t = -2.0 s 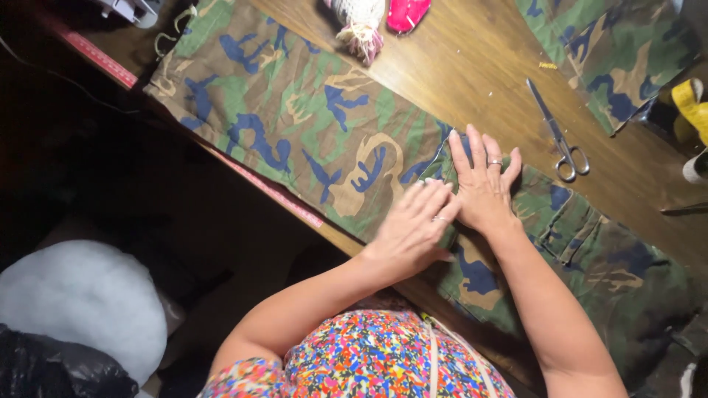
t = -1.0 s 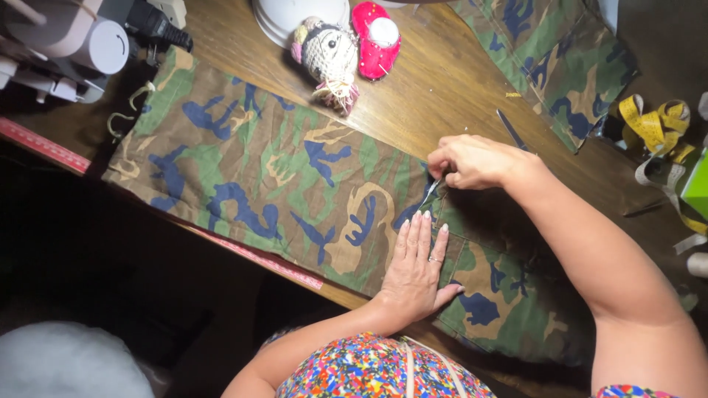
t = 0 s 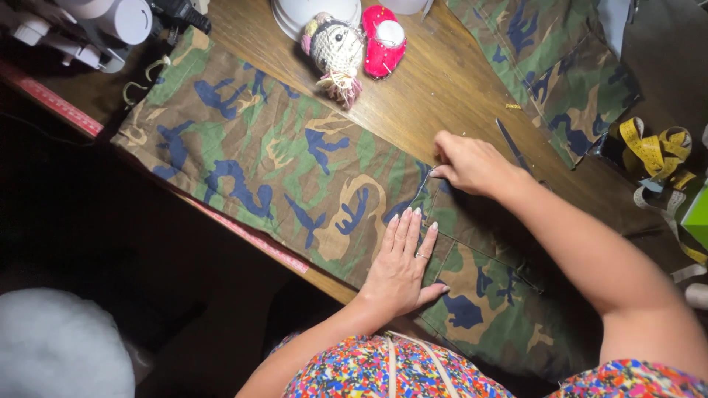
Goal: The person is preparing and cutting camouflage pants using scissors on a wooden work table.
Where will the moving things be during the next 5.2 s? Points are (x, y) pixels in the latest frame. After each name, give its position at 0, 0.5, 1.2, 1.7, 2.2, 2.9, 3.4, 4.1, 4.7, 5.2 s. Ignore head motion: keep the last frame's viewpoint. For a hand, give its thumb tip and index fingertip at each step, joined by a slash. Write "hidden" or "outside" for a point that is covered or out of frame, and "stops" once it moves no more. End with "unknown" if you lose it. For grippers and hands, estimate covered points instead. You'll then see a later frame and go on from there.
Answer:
camouflage pants: (459, 254) (459, 254) (459, 254) (459, 254) (442, 260) (442, 255) stops
large metal scissors: (512, 146) (525, 169) (404, 361) (336, 338) (342, 323) (348, 313) (345, 315) (348, 315) (354, 306) (352, 309)
left hand: (448, 289)/(436, 226) (328, 290)/(322, 279) (344, 277)/(358, 276) (340, 272)/(355, 274) (347, 275)/(356, 275) (350, 278)/(348, 277) (350, 278)/(346, 275) (350, 274)/(345, 275) (346, 272)/(348, 275) (345, 271)/(351, 272)
right hand: (437, 173)/(442, 161) (528, 193)/(538, 185) outside/(403, 376) (314, 365)/(309, 347) (319, 331)/(319, 340) (336, 336)/(324, 314) (316, 328)/(313, 338) (321, 328)/(320, 337) (332, 315)/(331, 322) (329, 325)/(324, 330)

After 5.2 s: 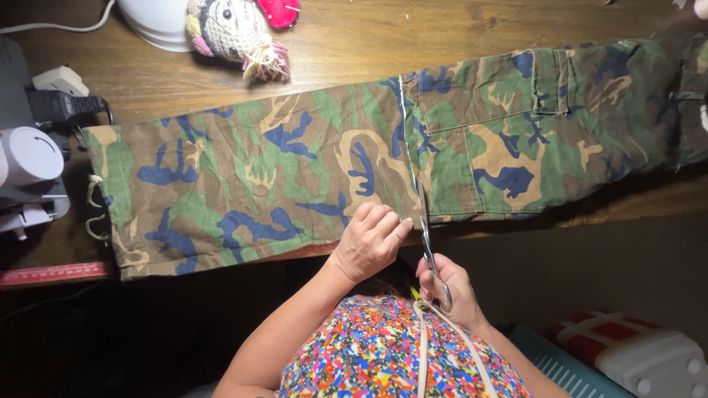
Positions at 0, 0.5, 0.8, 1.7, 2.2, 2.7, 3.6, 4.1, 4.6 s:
camouflage pants: (465, 144) (468, 145) (466, 145) (469, 141) (463, 137) (456, 135) (466, 136) (462, 128) (465, 130)
large metal scissors: (428, 247) (427, 237) (429, 240) (430, 224) (425, 215) (423, 215) (437, 206) (429, 190) (429, 188)
left hand: (403, 225)/(407, 221) (404, 228)/(407, 223) (403, 226)/(407, 223) (406, 220)/(401, 215) (408, 222)/(395, 221) (411, 230)/(389, 221) stops
right hand: (419, 272)/(415, 276) (417, 257)/(415, 262) (414, 261)/(418, 271) (431, 245)/(420, 254) (419, 237)/(418, 248) (422, 235)/(416, 248) (431, 231)/(431, 247) (442, 207)/(414, 216) (452, 205)/(419, 223)

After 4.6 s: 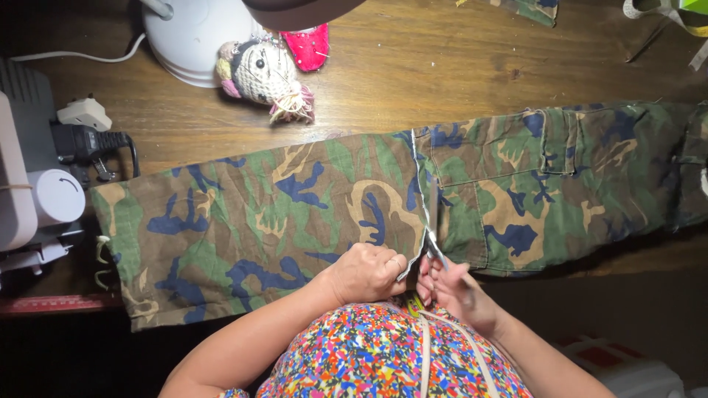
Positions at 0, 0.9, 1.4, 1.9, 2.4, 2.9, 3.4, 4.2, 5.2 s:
camouflage pants: (476, 199) (474, 198) (474, 196) (477, 196) (477, 195) (478, 192) (478, 191) (476, 190) (493, 200)
large metal scissors: (436, 245) (427, 244) (426, 233) (425, 222) (425, 210) (424, 202) (423, 191) (415, 185) (408, 182)
left hand: (410, 274)/(389, 271) (406, 276)/(390, 272) (409, 281)/(395, 271) (407, 283)/(395, 272) (407, 285)/(395, 273) (407, 284)/(395, 273) (405, 284)/(396, 272) (399, 279)/(385, 272) (385, 144)/(376, 145)
right hand: (458, 270)/(424, 275) (422, 267)/(423, 279) (424, 255)/(415, 261) (422, 243)/(416, 253) (422, 232)/(416, 246) (420, 222)/(418, 236) (418, 214)/(417, 228) (404, 204)/(411, 217) (396, 213)/(401, 225)

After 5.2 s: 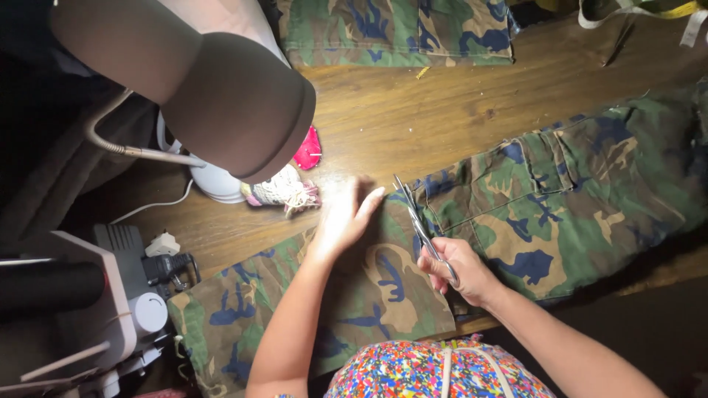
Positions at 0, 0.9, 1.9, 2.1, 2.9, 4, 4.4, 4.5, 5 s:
camouflage pants: (503, 227) (510, 218) (510, 215) (510, 216) (515, 211) (535, 207) (418, 209) (392, 218) (383, 220)
camouflage pant leg piece: hidden hidden hidden hidden hidden outside outside outside (679, 126)
large metal scissors: (419, 227) (419, 217) (415, 218) (414, 216) (411, 213) hidden hidden outside (655, 115)
left hand: (387, 202)/(382, 202) (406, 209)/(401, 219) (400, 211)/(388, 225) (400, 209)/(388, 224) (403, 220)/(388, 233) (415, 202)/(398, 188) (303, 235)/(295, 223) (273, 247)/(273, 238) (328, 350)/(342, 328)
right hand: (414, 259)/(424, 267) (407, 257)/(422, 256) (412, 261)/(427, 258) (410, 263)/(426, 255) (409, 255)/(422, 245) outside outside outside (650, 148)/(662, 135)

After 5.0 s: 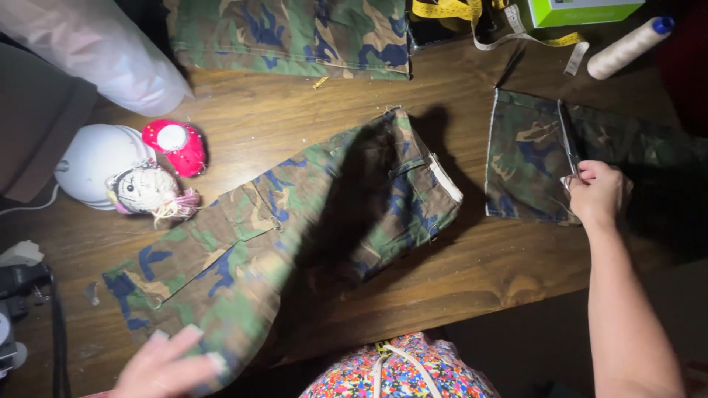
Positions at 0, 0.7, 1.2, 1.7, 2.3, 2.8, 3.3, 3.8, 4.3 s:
camouflage pants: (293, 238) (325, 243) (377, 252) (359, 269) (361, 260) (363, 262) (363, 262) (356, 264) (354, 263)
camouflage pant leg piece: (586, 155) (538, 175) stops
large metal scissors: (569, 144) (561, 157) stops
left hand: (199, 389)/(219, 362) (393, 363)/(398, 355) (278, 207)/(254, 214) (214, 324)/(200, 331) (392, 396)/(381, 344) (340, 285)/(319, 235) (250, 227)/(220, 205) (231, 218)/(216, 202) (232, 217)/(224, 199)
right hand: (566, 176)/(576, 165) (350, 214)/(372, 174) (501, 267)/(516, 267) (497, 279)/(512, 267) (393, 346)/(395, 294) (339, 269)/(349, 222) (341, 262)/(354, 215) (346, 261)/(362, 215) (366, 234)/(366, 210)

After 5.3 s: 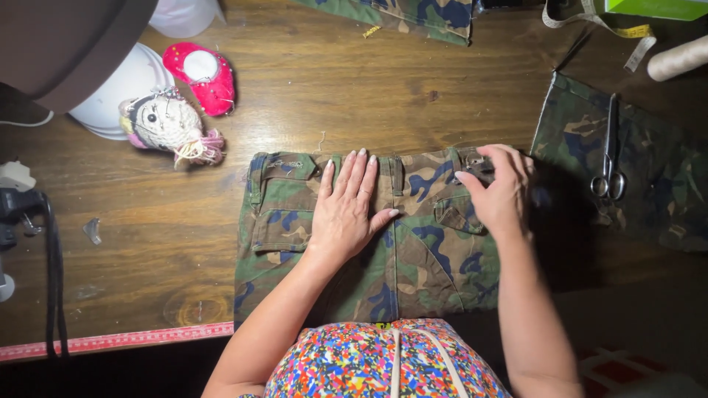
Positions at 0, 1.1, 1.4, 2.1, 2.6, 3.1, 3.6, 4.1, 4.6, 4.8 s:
camouflage pants: (387, 238) (389, 238) (387, 239) (388, 231) (391, 244) (385, 230) (399, 218) (391, 220) (388, 221) (385, 222)
yellow-green thread snips: (384, 325) (384, 325) (384, 325) (423, 345) (458, 363) (476, 192) (500, 151) (504, 175) (500, 161) (504, 175)
left hand: (400, 213)/(374, 159) (398, 216)/(366, 156) (398, 214)/(367, 155) (449, 167)/(455, 153) (454, 156)/(473, 153) (472, 147)/(457, 151) (475, 154)/(474, 162) stops
right hand: (458, 173)/(477, 152) (483, 161)/(489, 152) (476, 159)/(478, 154) (419, 280)/(403, 287) (462, 387)/(476, 341) (473, 195)/(472, 175) (508, 172)/(510, 154) (499, 174)/(507, 170) (510, 162)/(516, 184) (515, 180)/(515, 186)

